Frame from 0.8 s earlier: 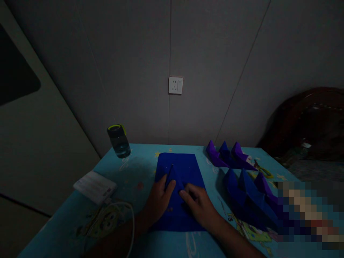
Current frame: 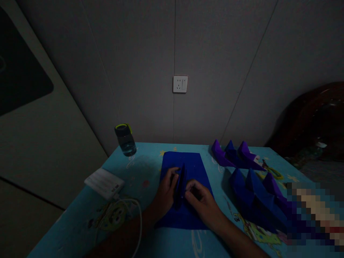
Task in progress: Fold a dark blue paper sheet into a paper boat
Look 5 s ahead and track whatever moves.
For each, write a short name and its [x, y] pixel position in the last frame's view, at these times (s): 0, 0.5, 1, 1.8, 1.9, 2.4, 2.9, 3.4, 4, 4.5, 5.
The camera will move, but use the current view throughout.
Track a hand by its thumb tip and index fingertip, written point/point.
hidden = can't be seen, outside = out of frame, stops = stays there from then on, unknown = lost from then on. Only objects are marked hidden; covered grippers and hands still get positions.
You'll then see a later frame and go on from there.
dark blue folded paper boat: [181, 186] [185, 187] [185, 185] [187, 191] [188, 189] [183, 194] [186, 197] [183, 178] [181, 177] stops
left hand: [177, 173]/[180, 171] [183, 181]/[186, 171] [182, 179]/[181, 166] [185, 185]/[179, 196] [185, 185]/[181, 195] [183, 187]/[183, 181] [183, 187]/[184, 184] [166, 165]/[167, 167] [170, 170]/[168, 165] [169, 169]/[168, 169] [182, 180]/[181, 172]
right hand: [185, 191]/[186, 194] [184, 190]/[190, 191] [190, 188]/[195, 185] [190, 185]/[193, 196] [190, 186]/[192, 197] [185, 192]/[187, 198] [188, 190]/[188, 191] [202, 174]/[202, 177] [187, 191]/[185, 176] [189, 189]/[185, 185] [191, 187]/[187, 183]

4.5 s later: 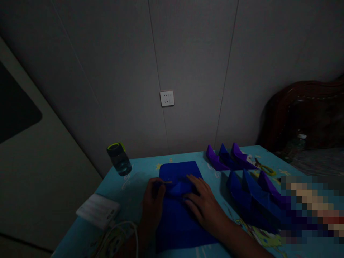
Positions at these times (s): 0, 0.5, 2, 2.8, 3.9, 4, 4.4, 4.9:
dark blue folded paper boat: [177, 189] [177, 187] [174, 195] [174, 194] [189, 181] [189, 181] [177, 186] [175, 183]
left hand: [164, 184]/[163, 183] [178, 193]/[177, 185] [167, 181]/[167, 176] [168, 183]/[167, 172] [139, 176]/[158, 165] [144, 177]/[160, 166] [181, 196]/[179, 178] [171, 184]/[171, 174]
right hand: [186, 201]/[183, 197] [188, 199]/[184, 195] [180, 206]/[185, 216] [183, 199]/[179, 202] [194, 184]/[190, 182] [193, 185]/[190, 182] [188, 197]/[185, 184] [187, 200]/[182, 197]

